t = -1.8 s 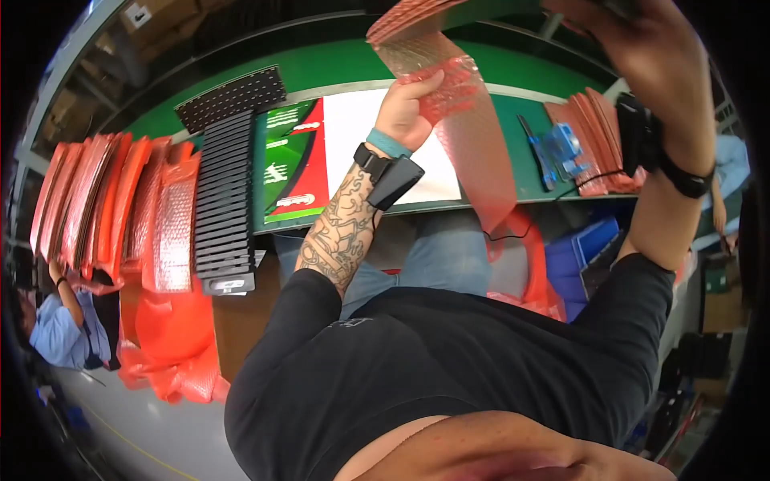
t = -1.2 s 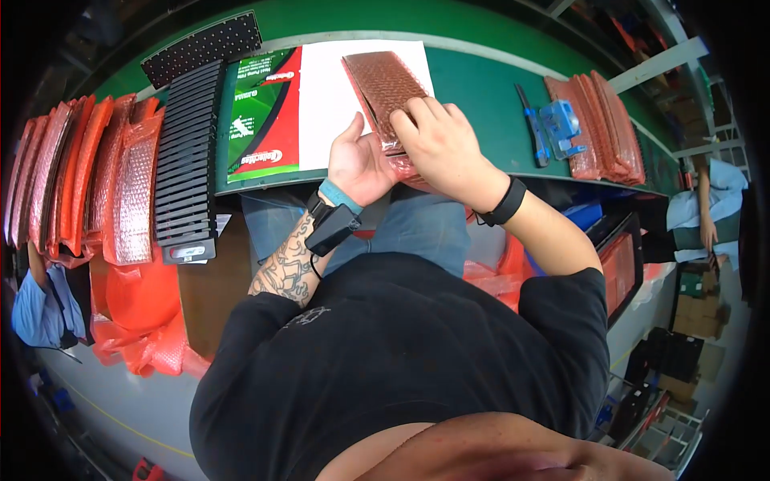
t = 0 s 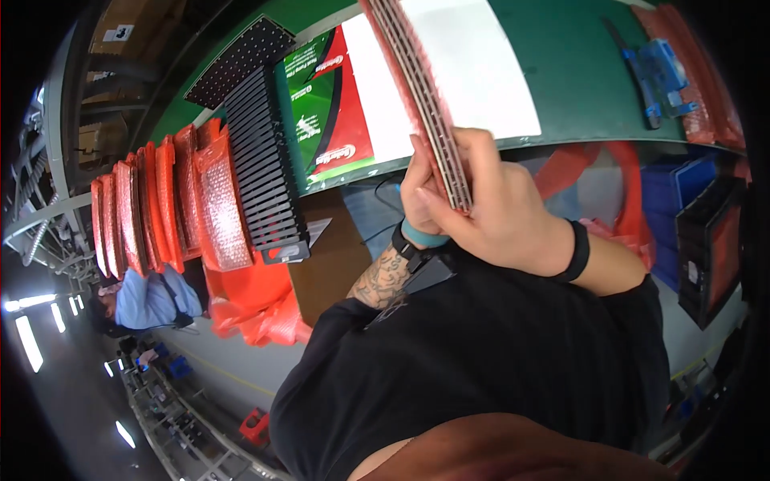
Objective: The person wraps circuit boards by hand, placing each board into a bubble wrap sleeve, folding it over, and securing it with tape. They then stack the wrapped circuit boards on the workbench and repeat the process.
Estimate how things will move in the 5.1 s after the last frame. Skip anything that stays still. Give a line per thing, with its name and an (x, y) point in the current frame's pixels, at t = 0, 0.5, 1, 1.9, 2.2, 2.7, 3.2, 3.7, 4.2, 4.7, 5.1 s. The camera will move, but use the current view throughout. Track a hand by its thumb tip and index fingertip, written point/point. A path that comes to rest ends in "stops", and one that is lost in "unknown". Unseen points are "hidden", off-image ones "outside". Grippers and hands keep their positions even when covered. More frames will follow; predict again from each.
bubble-wrapped bundle of circuit boards: (416, 90) (418, 120) (415, 89) (438, 109) (434, 108) (432, 94) (414, 89) (395, 99) (394, 100) (437, 95) (425, 78)
black dotted circuit board: (241, 61) (241, 61) (241, 61) (229, 79) (224, 76) (237, 61) outside (435, 79) (437, 88) (464, 78) (452, 63)
long red bubble wrap strip: (565, 174) (560, 165) (495, 182) (476, 186) (483, 183) (491, 180) (490, 176) (484, 184) (482, 190) (518, 180) (511, 178)
left hand: (409, 141)/(459, 132) (405, 135)/(446, 121) (424, 127)/(423, 126) (436, 124)/(425, 115) (430, 123)/(419, 113) (437, 123)/(425, 113) (411, 123)/(418, 115) (405, 130)/(422, 115) (412, 132)/(426, 118) (464, 137)/(435, 112) (457, 137)/(429, 105)
right hand: (434, 189)/(449, 135) (422, 200)/(436, 138) (425, 47)/(437, 46) (242, 47)/(234, 47) (243, 45)/(239, 46) (239, 37)/(233, 31) outside (461, 98)/(460, 77) (465, 110)/(456, 80) (404, 37)/(397, 20) (422, 15)/(404, 5)

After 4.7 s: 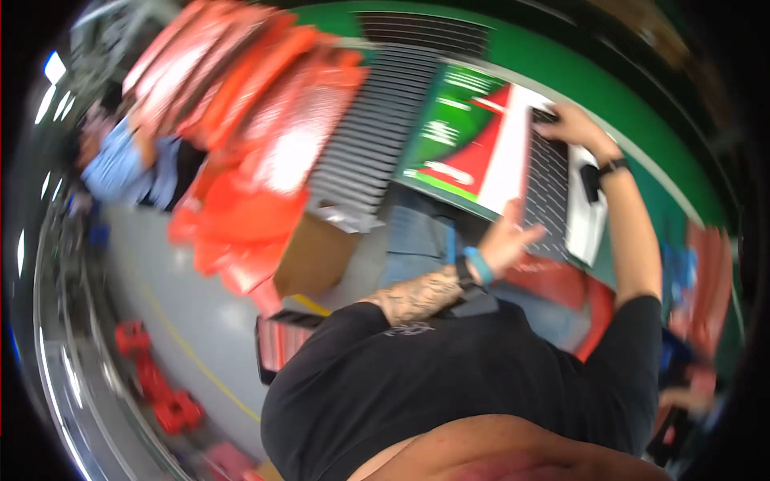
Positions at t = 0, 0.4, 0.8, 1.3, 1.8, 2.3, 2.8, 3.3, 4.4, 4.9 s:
bubble-wrapped bundle of circuit boards: (532, 186) (536, 171) (603, 104) (588, 152) (557, 174) (553, 171) (554, 160) (551, 158) (540, 141) (546, 147)
black dotted circuit board: (550, 186) (549, 172) (609, 138) hidden hidden hidden hidden hidden hidden hidden
long red bubble wrap strip: (547, 280) (546, 277) (562, 215) (579, 250) (555, 279) (541, 255) (548, 249) (542, 249) (568, 279) (568, 279)
left hand: (539, 229)/(523, 197) (537, 226)/(531, 191) (555, 149)/(544, 130) (578, 166)/(596, 172) (533, 188)/(563, 198) (534, 188)/(554, 196) (538, 180)/(554, 188) (539, 186)/(545, 184) (513, 72)/(522, 73) (520, 75)/(521, 73)
right hand: (538, 130)/(538, 113) (564, 129)/(553, 109) (686, 142)/(688, 88) (629, 180)/(621, 163) (541, 233)/(556, 207) (545, 234)/(547, 210) (559, 200)/(573, 178) (555, 185)/(561, 169) (566, 205)/(575, 163) (568, 203)/(583, 175)

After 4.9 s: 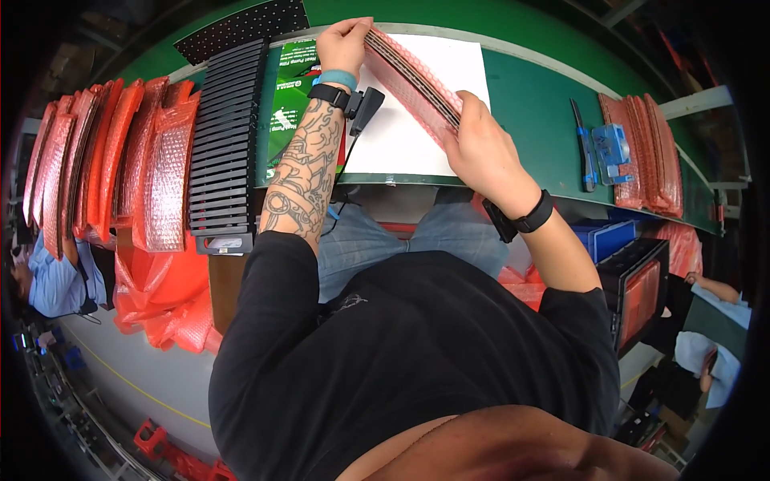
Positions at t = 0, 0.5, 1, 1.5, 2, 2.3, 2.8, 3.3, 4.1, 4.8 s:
bubble-wrapped bundle of circuit boards: (413, 82) (410, 85) (426, 97) (418, 118) (423, 107) (415, 94) (417, 96) (421, 103) (422, 92) (418, 90)
long red bubble wrap strip: (486, 208) (488, 208) (479, 189) (449, 213) (444, 207) (446, 205) (432, 212) (434, 215) stops
left hand: (365, 20)/(368, 18) (347, 33)/(348, 28) (416, 140)/(413, 136) (429, 171)/(429, 158) (426, 156)/(422, 143) (419, 161)/(392, 113) (419, 159)/(404, 115) (425, 168)/(422, 132) (429, 162)/(464, 146) (431, 157)/(459, 142)
right hand: (453, 130)/(461, 95) (460, 150)/(475, 134) (454, 135)/(441, 131) (452, 179)/(436, 182) (453, 179)/(436, 178) (445, 177)/(428, 172) (433, 193)/(419, 185) (435, 197)/(421, 189) unknown

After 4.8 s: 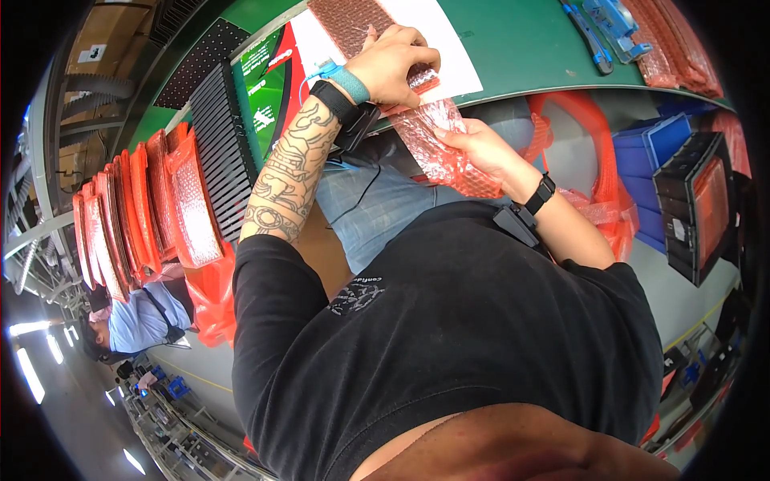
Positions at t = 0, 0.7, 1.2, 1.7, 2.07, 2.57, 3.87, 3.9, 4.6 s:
bubble-wrapped bundle of circuit boards: (371, 36) (378, 46) (360, 18) (365, 27) stops
long red bubble wrap strip: (440, 147) (443, 149) (461, 138) (449, 126) (448, 128) (450, 128) (486, 139) (486, 138) (500, 126)
blue and black utility knife: (588, 36) (588, 36) (588, 36) (558, 16) (450, 59) (508, 53) (544, 24) stops
left hand: (410, 93)/(431, 67) (399, 100)/(405, 69) (395, 98)/(387, 72) (397, 105)/(377, 77) (400, 111)/(376, 79) (397, 112)/(374, 80) (418, 162)/(423, 154) (425, 160)/(431, 152) (427, 159)/(429, 155)
right hand: (438, 130)/(424, 129) (434, 148)/(425, 141) (529, 75)/(533, 70) (574, 33)/(578, 18) (445, 67)/(427, 63) (520, 51)/(502, 48) (646, 32)/(647, 40) (642, 30)/(643, 38) (648, 33)/(645, 45)

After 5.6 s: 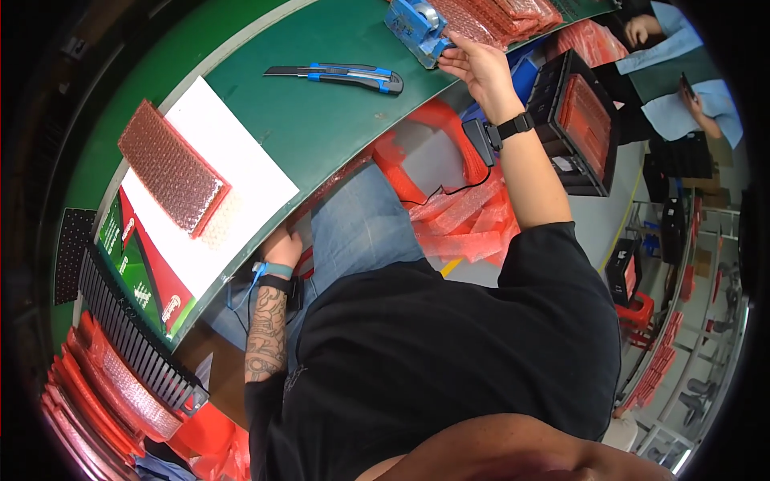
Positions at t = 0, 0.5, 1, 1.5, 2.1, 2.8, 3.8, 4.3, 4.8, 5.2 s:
bubble-wrapped bundle of circuit boards: (173, 167) (173, 167) (173, 167) (173, 167) (173, 167) (182, 187) (186, 198) (195, 191) stops
long red bubble wrap strip: (349, 174) (351, 179) (383, 156) (395, 164) (347, 188) hidden (355, 172) stops
left hand: (302, 229)/(290, 216) (327, 205)/(324, 197) (302, 233)/(298, 229) (323, 195)/(315, 188) (306, 250)/(308, 236) (236, 244)/(225, 233) (226, 234)/(216, 236) (220, 237)/(212, 233) (217, 235)/(212, 229) (226, 232)/(209, 231)
right hand: (455, 33)/(448, 41) (452, 38)/(446, 45) (459, 39)/(462, 59) (455, 43)/(454, 60) (432, 80)/(428, 92) (247, 214)/(220, 199) (231, 240)/(233, 219) (237, 238)/(232, 224) (226, 233)/(221, 215) (222, 221)/(215, 203)

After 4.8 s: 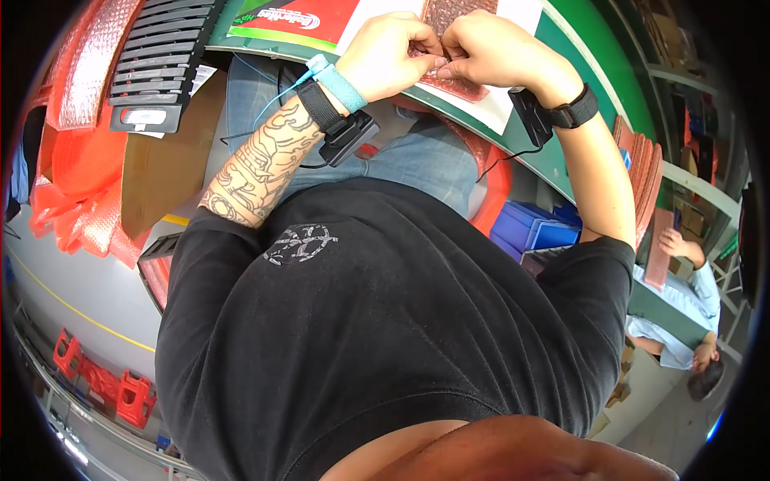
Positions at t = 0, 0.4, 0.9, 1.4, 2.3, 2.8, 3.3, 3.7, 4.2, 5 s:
bubble-wrapped bundle of circuit boards: (457, 24) (457, 19) (451, 21) (451, 11) (487, 7) (633, 110) (652, 221) (663, 206) (635, 206) hidden
long red bubble wrap strip: (484, 159) (484, 159) (484, 159) (484, 159) (484, 159) (484, 159) (484, 159) (484, 159) (484, 159) (469, 168)
left hand: (436, 60)/(437, 53) (444, 71)/(438, 51) (440, 73)/(432, 51) (434, 56)/(422, 32) (511, 30)/(510, 25) (629, 158)/(638, 118) (538, 45)/(536, 23) (494, 33)/(490, 14) (471, 40)/(470, 19) (461, 176)/(486, 166)
right hand: (443, 72)/(458, 61) (448, 62)/(462, 49) (455, 57)/(481, 38) (501, 19)/(516, 29) (511, 70)/(531, 63) (640, 202)/(648, 188) (646, 249)/(647, 245) (662, 243)/(665, 240) (642, 238)/(640, 230) (470, 186)/(479, 162)

